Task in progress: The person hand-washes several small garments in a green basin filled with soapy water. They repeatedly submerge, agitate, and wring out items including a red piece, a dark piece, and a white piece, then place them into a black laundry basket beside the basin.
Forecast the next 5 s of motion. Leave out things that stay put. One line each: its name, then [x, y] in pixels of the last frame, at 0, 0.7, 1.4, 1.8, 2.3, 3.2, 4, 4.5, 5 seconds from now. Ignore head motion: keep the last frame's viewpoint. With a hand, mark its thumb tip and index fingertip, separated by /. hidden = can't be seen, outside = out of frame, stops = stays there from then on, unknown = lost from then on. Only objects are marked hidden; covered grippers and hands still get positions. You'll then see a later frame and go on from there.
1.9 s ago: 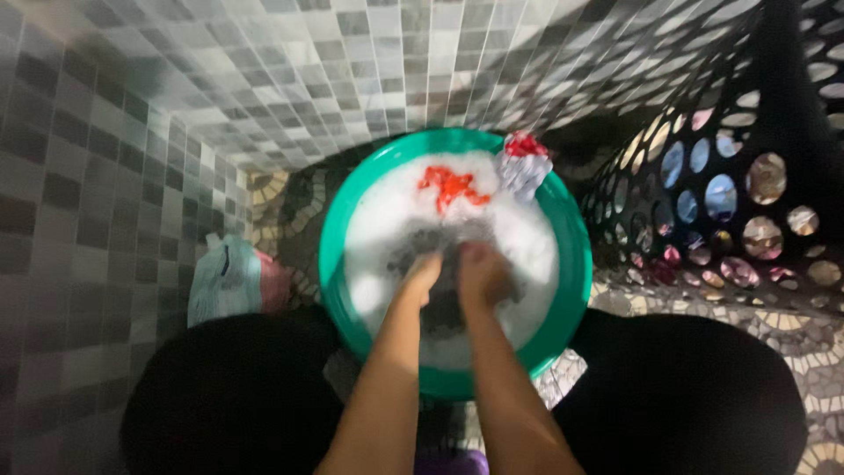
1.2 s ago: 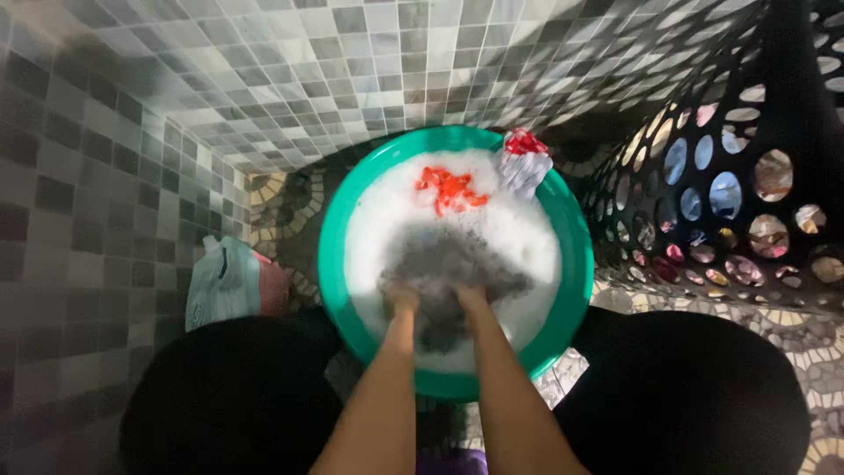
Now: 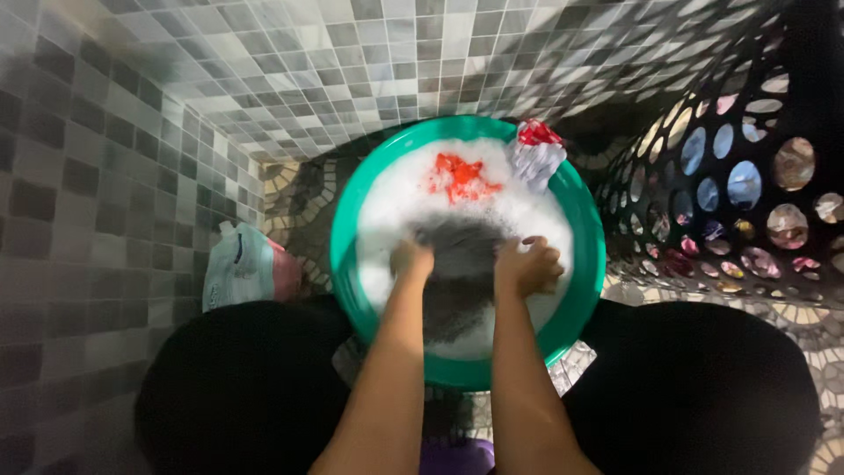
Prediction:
grey garment with red heart print: [462, 251] [404, 271] [465, 260] [448, 276] [407, 287] [467, 265] [402, 276] [408, 251] [451, 272]
left hand: [431, 247]/[414, 240] [421, 251]/[429, 242] [445, 232]/[448, 235] [443, 295]/[432, 269] [415, 249]/[425, 246] [450, 231]/[440, 227] [412, 245]/[422, 251] [424, 236]/[438, 238] [450, 282]/[434, 253]
right hand: [511, 240]/[522, 244] [402, 271]/[412, 265] [495, 246]/[500, 252] [456, 281]/[469, 255] [403, 271]/[405, 274] [505, 255]/[514, 256] [402, 260]/[406, 260] [416, 249]/[423, 260] [464, 270]/[477, 246]

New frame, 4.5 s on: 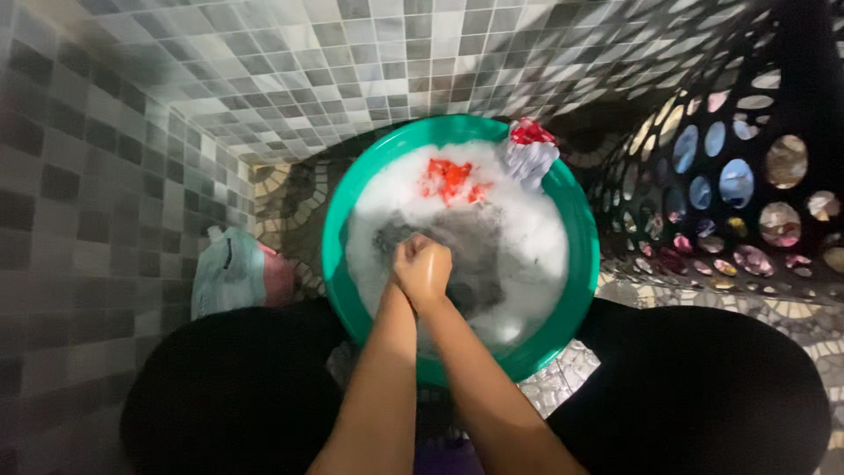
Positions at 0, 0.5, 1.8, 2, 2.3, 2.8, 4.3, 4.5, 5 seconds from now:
grey garment with red heart print: [402, 245] [446, 266] [457, 263] [442, 274] [448, 281] [409, 269] [441, 301] [402, 283] [405, 244]
left hand: [419, 230]/[432, 232] [445, 276]/[428, 247] [454, 233]/[453, 242] [445, 236]/[425, 220] [445, 291]/[427, 261] [428, 245]/[414, 239] [427, 282]/[410, 271] [419, 256]/[412, 252] [421, 235]/[421, 227]
right hand: [410, 244]/[417, 254] [459, 264]/[471, 240] [481, 239]/[491, 246] [477, 261]/[494, 258] [446, 288]/[461, 270] [401, 255]/[407, 253] [447, 274]/[454, 272] [397, 265]/[401, 261] [405, 250]/[412, 254]

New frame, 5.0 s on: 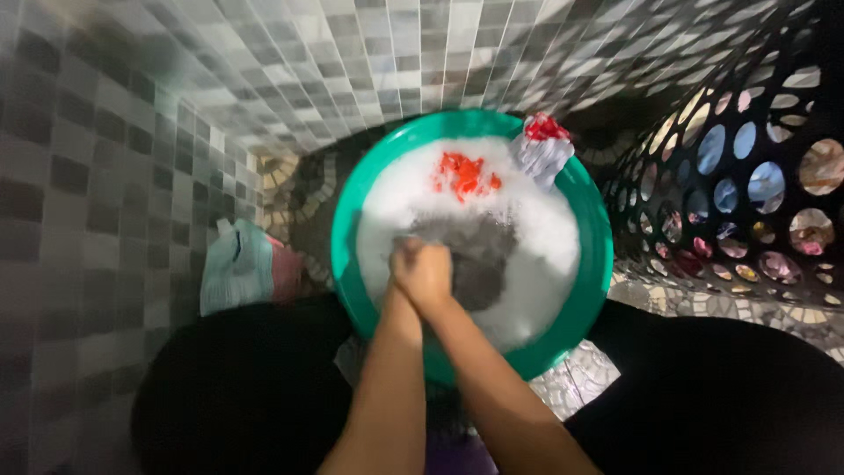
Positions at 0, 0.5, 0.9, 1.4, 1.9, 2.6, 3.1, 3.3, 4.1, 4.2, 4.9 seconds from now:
grey garment with red heart print: [406, 247] [463, 249] [445, 299] [431, 302] [440, 251] [459, 277] [408, 256] [452, 237] [455, 258] [452, 274] [461, 255]
left hand: [423, 237]/[422, 229] [453, 231]/[445, 210] [432, 285]/[418, 275] [425, 286]/[421, 284] [434, 235]/[443, 236] [443, 262]/[444, 269] [426, 242]/[442, 245] [446, 236]/[458, 240] [454, 264]/[432, 253] [454, 285]/[435, 274] [456, 246]/[456, 252]
right hand: [405, 253]/[413, 257] [486, 250]/[497, 238] [443, 308]/[447, 290] [421, 271]/[424, 283] [457, 236]/[458, 246] [465, 278]/[483, 253] [410, 252]/[421, 261] [445, 226]/[448, 241] [465, 262]/[478, 238] [453, 276]/[464, 249] [472, 232]/[470, 241]

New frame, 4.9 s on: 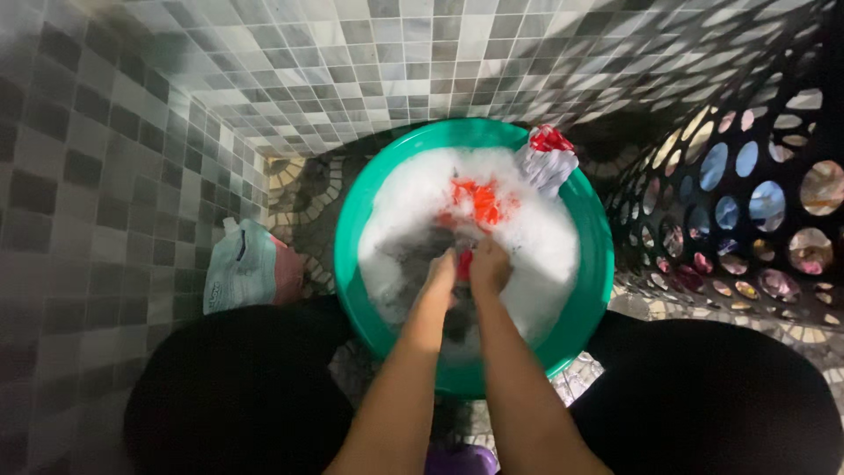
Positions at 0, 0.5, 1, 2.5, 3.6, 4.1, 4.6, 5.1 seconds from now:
grey garment with red heart print: [463, 261] [451, 269] [443, 286] [440, 235] [457, 252] [442, 292] [442, 240] [469, 266]
left hand: [458, 252]/[458, 258] [440, 239]/[446, 246] [435, 295]/[418, 282] [440, 223]/[437, 212] [441, 233]/[440, 202] [435, 291]/[425, 283] [438, 229]/[443, 236] [436, 244]/[420, 225]
right hand: [476, 239]/[473, 248] [475, 273]/[486, 265] [438, 287]/[436, 279] [465, 234]/[457, 229] [487, 242]/[487, 239] [455, 283]/[461, 266] [436, 238]/[443, 243] [546, 265]/[550, 268]

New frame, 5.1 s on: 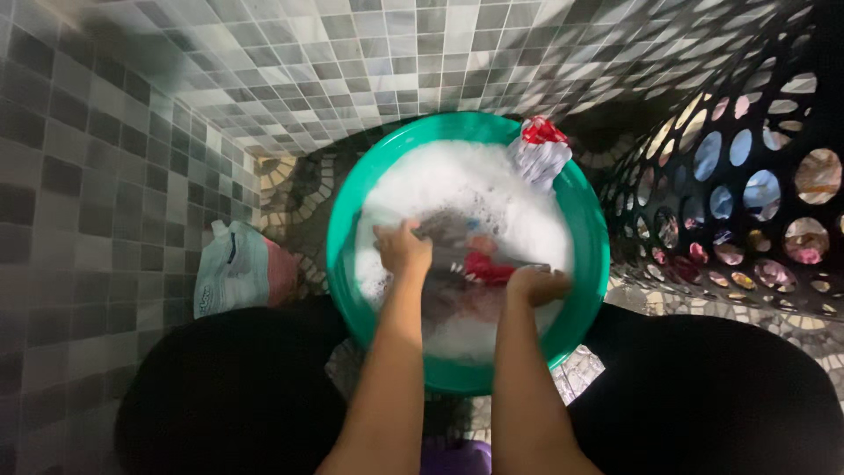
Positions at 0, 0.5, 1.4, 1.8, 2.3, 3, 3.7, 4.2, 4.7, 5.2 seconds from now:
grey garment with red heart print: [468, 264] [450, 306] [468, 254] [449, 287] [478, 214] [460, 233] [443, 251] [587, 154] outside hidden
left hand: [434, 243]/[417, 224] [420, 280]/[411, 283] [447, 217]/[437, 208] [441, 278]/[421, 259] [445, 224]/[450, 199] [480, 192]/[468, 185] [438, 224]/[429, 227] [402, 222]/[416, 225] [418, 263]/[422, 268] [429, 218]/[430, 219]
right hand: [545, 261]/[550, 264] [471, 290]/[474, 291] [502, 246]/[513, 242] [451, 278]/[464, 264] [502, 181]/[500, 205] [443, 253]/[442, 239] [427, 262]/[438, 267] [564, 185]/[581, 163] outside [564, 141]/[557, 131]

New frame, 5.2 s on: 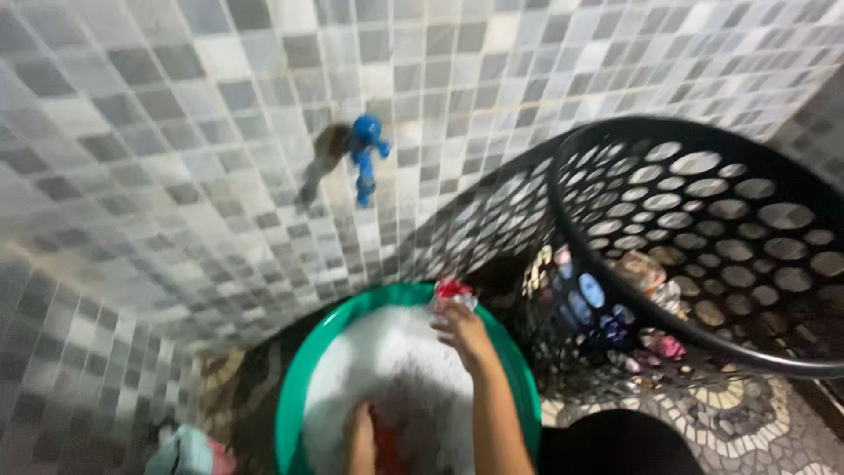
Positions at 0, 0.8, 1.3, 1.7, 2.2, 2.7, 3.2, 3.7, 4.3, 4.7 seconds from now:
small white garment: hidden [410, 384] [402, 410] [405, 433] [389, 396] [415, 461] [425, 390] [415, 373] [396, 339] [397, 305]
left hand: [366, 403]/[369, 404] [373, 379]/[376, 370] [373, 400]/[375, 402] [373, 433]/[386, 435] [350, 381]/[370, 389] [402, 446]/[401, 453] [405, 376]/[408, 384] [380, 256]/[398, 277] [381, 265]/[400, 281] [381, 280]/[380, 282]
right hand: [445, 317]/[442, 309] [407, 356]/[401, 357] [431, 391]/[434, 390] [409, 424]/[420, 416] [397, 371]/[388, 373] [424, 454]/[432, 450] [428, 351]/[438, 363] [377, 278]/[383, 279] [395, 254]/[399, 279] [409, 287]/[417, 300]

